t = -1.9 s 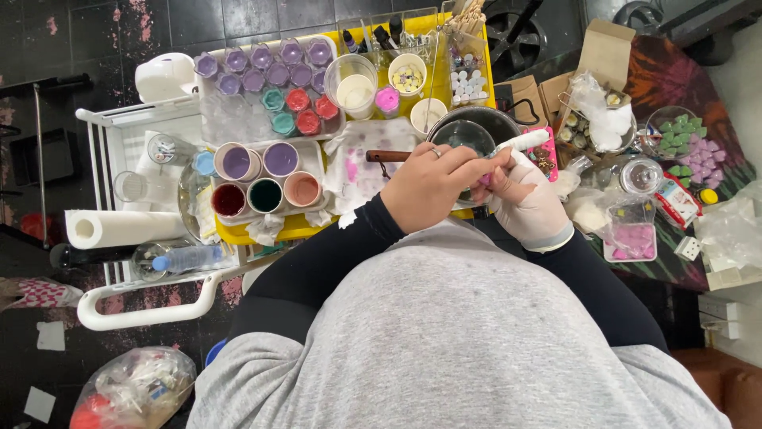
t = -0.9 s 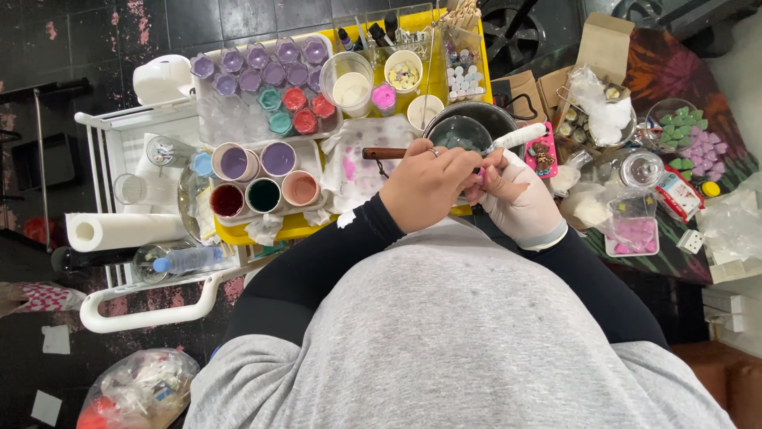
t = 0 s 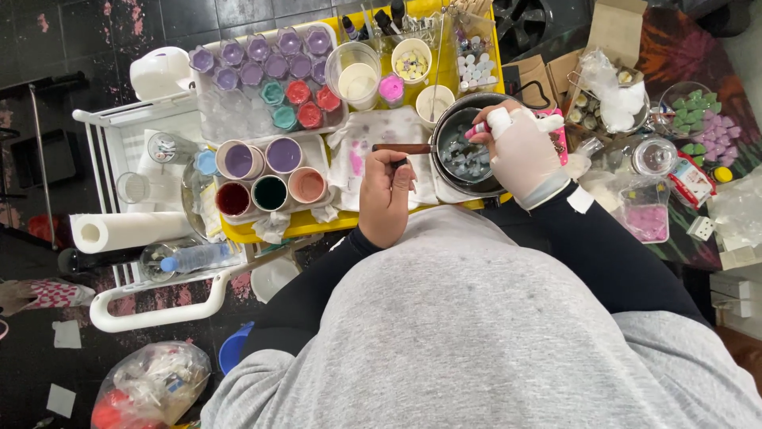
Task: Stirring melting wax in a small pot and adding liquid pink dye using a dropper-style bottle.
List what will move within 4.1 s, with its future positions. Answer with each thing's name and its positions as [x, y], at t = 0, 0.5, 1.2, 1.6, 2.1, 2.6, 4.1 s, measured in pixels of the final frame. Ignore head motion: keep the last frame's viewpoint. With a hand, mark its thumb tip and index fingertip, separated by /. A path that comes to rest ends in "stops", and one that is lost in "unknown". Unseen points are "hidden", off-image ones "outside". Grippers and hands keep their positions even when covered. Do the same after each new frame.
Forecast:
small pink dye bottle: [479, 129] [470, 127] [472, 122] [481, 115] [494, 111] [498, 109] [491, 107]
right hand: [487, 133]/[481, 126] [481, 134]/[473, 124] [486, 130]/[476, 119] [492, 123]/[482, 110] [495, 115]/[497, 107] [503, 113]/[501, 104] [485, 112]/[496, 102]

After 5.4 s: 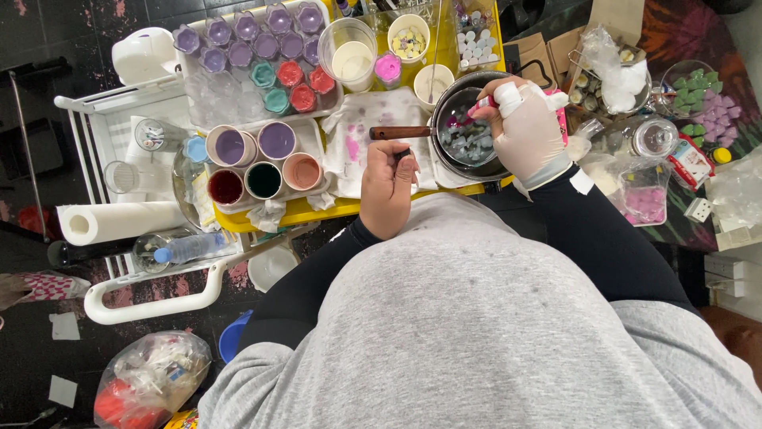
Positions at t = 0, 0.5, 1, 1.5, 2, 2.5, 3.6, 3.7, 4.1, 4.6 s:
small pink dye bottle: [482, 106] [483, 105] [483, 106] [497, 98] [496, 99] [496, 98] [519, 99] [516, 103] [503, 123] [499, 136]
small black bottle cap: [402, 154] [401, 153] [402, 154] [402, 153] [401, 153] [402, 152] [452, 122] [470, 117] [477, 122] [476, 130]
left hand: [411, 160]/[405, 150] [410, 160]/[404, 150] [409, 160]/[405, 151] [409, 160]/[405, 150] [408, 160]/[404, 151] [410, 160]/[404, 150] [454, 130]/[450, 112] [474, 128]/[469, 104] [478, 131]/[478, 115] [468, 137]/[471, 127]
right hand: [476, 106]/[486, 99] [483, 105]/[487, 98] [485, 105]/[488, 97] [492, 100]/[497, 95] [500, 100]/[499, 95] [493, 99]/[497, 93] [548, 73]/[521, 107] [546, 83]/[513, 102] [521, 117]/[510, 108] [489, 141]/[507, 129]

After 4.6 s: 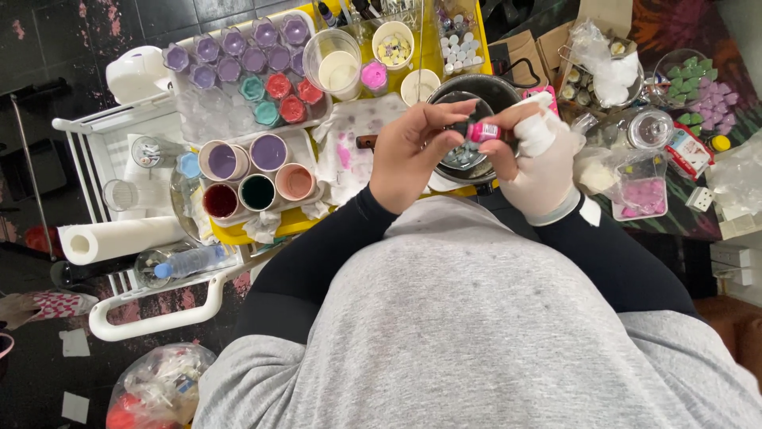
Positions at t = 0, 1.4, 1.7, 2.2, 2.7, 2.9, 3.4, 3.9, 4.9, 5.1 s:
small pink dye bottle: [485, 132] [452, 146] [454, 150] [453, 146] [330, 27] stops
small black bottle cap: [461, 127] [436, 140] [439, 144] [436, 142] [319, 18] [321, 18] [328, 16] stops
white-handled metal spoon: [505, 126] [505, 126] [505, 126] [505, 126] [505, 126] [505, 126] [505, 126] [511, 127] [483, 157] [507, 166]
left hand: [455, 134]/[458, 124] [430, 143]/[432, 134] [433, 149]/[432, 139] [438, 149]/[439, 132] [322, 21]/[318, 9] [328, 29]/[322, 22] [363, 76]/[361, 70] [406, 165]/[403, 139] stops
right hand: [476, 138]/[494, 124] [462, 146]/[451, 139] [462, 150]/[455, 148] [464, 151]/[455, 153] [587, 122]/[582, 124] [560, 132]/[575, 117] [519, 123]/[547, 83] [522, 125]/[534, 103] [474, 172]/[479, 162] [489, 178]/[500, 166]

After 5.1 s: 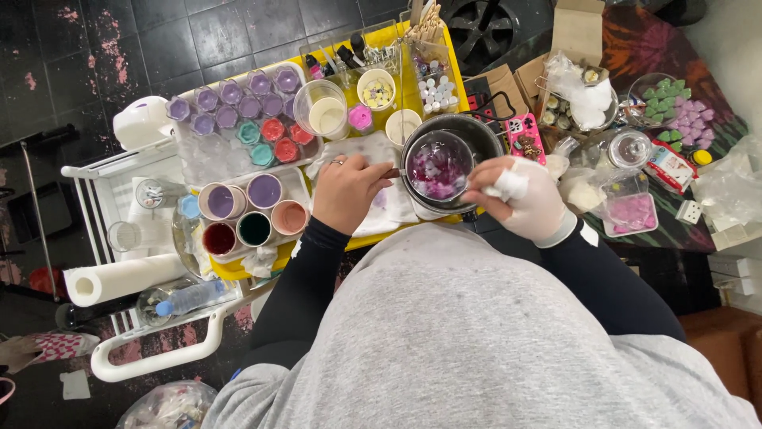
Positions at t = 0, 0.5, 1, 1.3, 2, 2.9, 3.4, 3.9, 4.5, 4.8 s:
white-handled metal spoon: [479, 188] [474, 196] [467, 187] [485, 186] [475, 197] [455, 172] [453, 167] [461, 182] [480, 166] [467, 144]
right hand: [465, 200]/[474, 188] [460, 211]/[467, 200] [456, 203]/[461, 192] [473, 197]/[481, 186] [470, 206]/[471, 193] [466, 180]/[468, 172] [462, 179]/[463, 171] [474, 193]/[474, 183] [488, 175]/[481, 165] [475, 156]/[477, 143]

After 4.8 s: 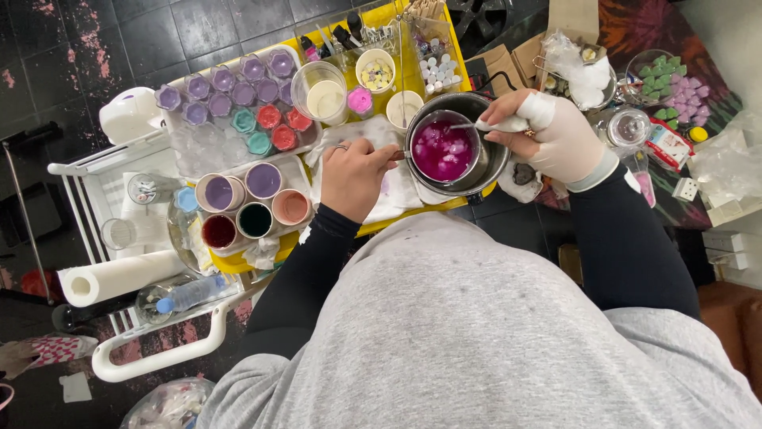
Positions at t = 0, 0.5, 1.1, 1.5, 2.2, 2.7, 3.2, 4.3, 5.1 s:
white-handled metal spoon: [486, 125] [482, 133] [491, 128] [476, 142] [463, 164] [481, 151] [489, 136] [484, 156] [482, 171]
right hand: [489, 140]/[491, 126] [478, 142]/[474, 130] [485, 132]/[482, 121] [471, 150]/[473, 141] [472, 184]/[459, 177] [489, 163]/[483, 154] [501, 165]/[491, 157] [490, 172]/[479, 161] [490, 185]/[479, 171]

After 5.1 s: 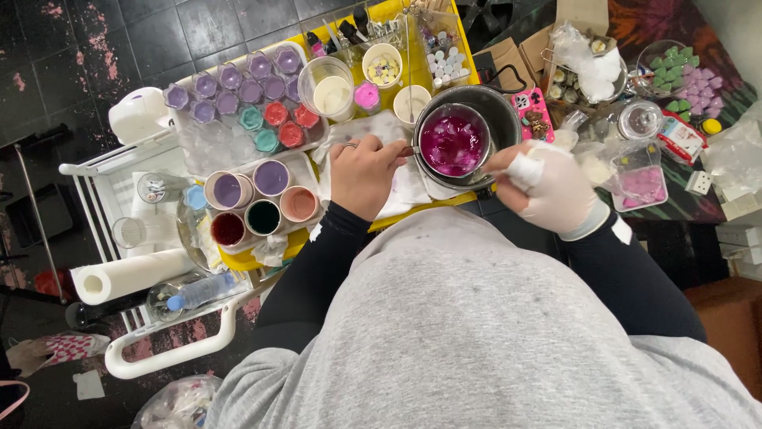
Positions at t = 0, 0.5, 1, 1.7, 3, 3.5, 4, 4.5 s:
white-handled metal spoon: [493, 170] [508, 129] [500, 155] [482, 155] [513, 142] [524, 147] [534, 146] [515, 126]
right hand: [500, 185]/[490, 170] [523, 140]/[520, 136] [514, 156]/[509, 148] [489, 169]/[491, 160] [533, 136]/[542, 120] [540, 144]/[547, 129] [555, 143]/[567, 127] [535, 126]/[538, 108]

